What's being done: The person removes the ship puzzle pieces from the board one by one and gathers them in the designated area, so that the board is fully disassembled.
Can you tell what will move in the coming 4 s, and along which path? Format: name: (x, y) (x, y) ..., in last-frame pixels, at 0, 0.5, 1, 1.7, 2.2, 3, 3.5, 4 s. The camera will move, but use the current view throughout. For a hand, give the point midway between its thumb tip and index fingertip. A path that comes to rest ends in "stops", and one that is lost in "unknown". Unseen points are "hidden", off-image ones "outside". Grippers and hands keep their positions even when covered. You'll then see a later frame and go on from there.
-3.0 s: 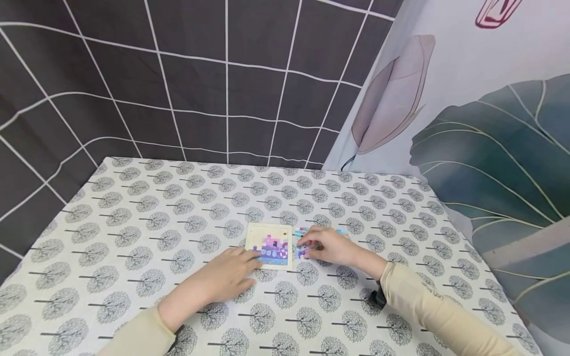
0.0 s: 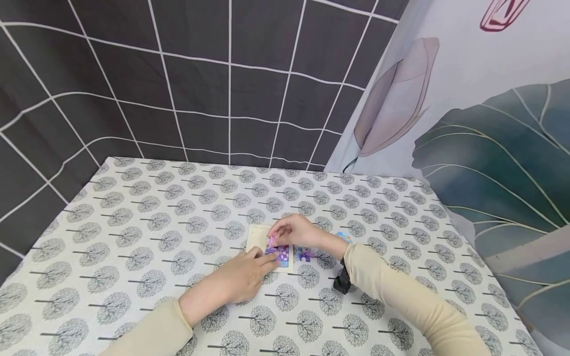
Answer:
pink and purple puzzle piece: (272, 242) (272, 242) (281, 241) (302, 250) (313, 254) (326, 253) stops
right hand: (275, 242) (273, 244) (282, 239) (305, 247) (317, 250) (328, 248) stops

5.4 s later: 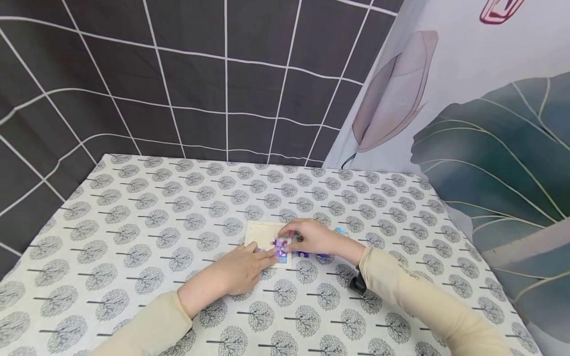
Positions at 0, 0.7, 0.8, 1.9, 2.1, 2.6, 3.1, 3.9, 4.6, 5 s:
purple and white puzzle piece: (281, 244) (280, 244) (280, 243) (279, 243) (280, 243) (294, 235) (311, 239) (337, 247) (344, 251) (344, 251)
left hand: (274, 267) (273, 269) (272, 271) (268, 278) unknown
right hand: (285, 244) (282, 247) (283, 247) (283, 243) (284, 241) (299, 235) (317, 239) (341, 248) (346, 253) (346, 253)

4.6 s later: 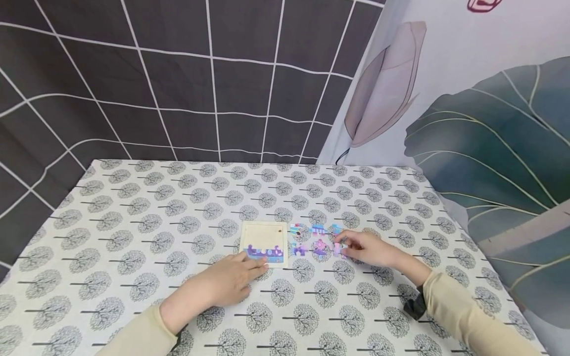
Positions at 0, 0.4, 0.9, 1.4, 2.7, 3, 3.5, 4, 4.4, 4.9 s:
right hand: (342, 249) (342, 249) (343, 249) (343, 247) (304, 244) (287, 246) (264, 248) (253, 250) stops

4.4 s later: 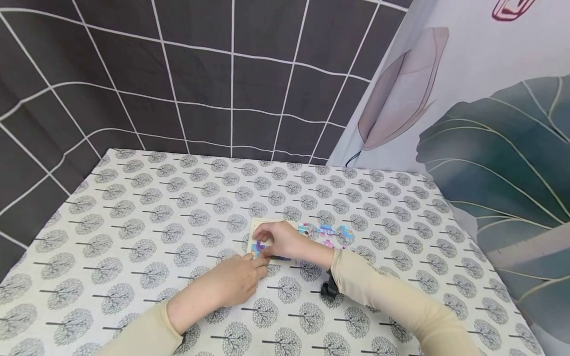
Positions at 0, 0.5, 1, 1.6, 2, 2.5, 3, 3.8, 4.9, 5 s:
blue and purple corner puzzle piece: (257, 247) (257, 247) (257, 247) (257, 247) (257, 247) (258, 246) (271, 249) (296, 266) (307, 270) (306, 270)
right hand: (259, 248) (260, 250) (259, 250) (260, 252) (260, 252) (260, 249) (275, 250) (297, 268) (309, 273) (309, 273)

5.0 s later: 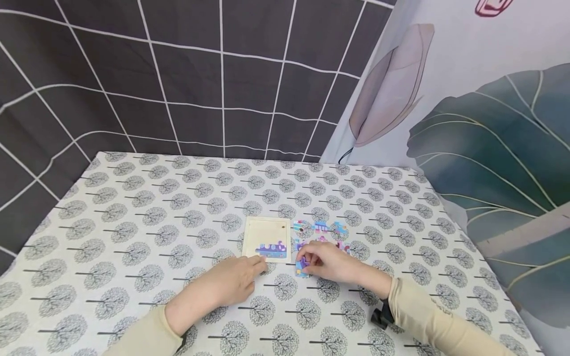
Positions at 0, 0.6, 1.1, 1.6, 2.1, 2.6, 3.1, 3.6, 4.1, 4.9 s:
blue puzzle piece with ship windows: (265, 250) (265, 250) (265, 250) (265, 250) (265, 250) (265, 251) (265, 250) (265, 249) (265, 249) (281, 250)
left hand: (264, 277) (264, 277) (267, 275) (271, 281) (272, 281) (274, 280) (274, 279) (272, 282) stops
right hand: (304, 270) (304, 270) (303, 268) (297, 266) (286, 256) (270, 252) (267, 252) (268, 253) (269, 250) (285, 248)

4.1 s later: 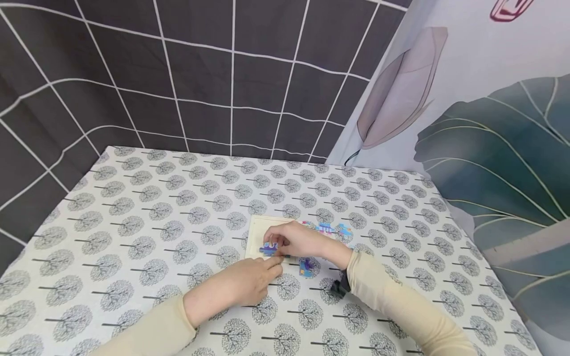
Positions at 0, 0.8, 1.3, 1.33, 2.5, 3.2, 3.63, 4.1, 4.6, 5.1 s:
blue puzzle piece with ship windows: (270, 248) (285, 250) (302, 255) (302, 256) (325, 266) (329, 269) stops
right hand: (273, 250) (289, 248) (307, 254) (308, 254) (332, 267) stops

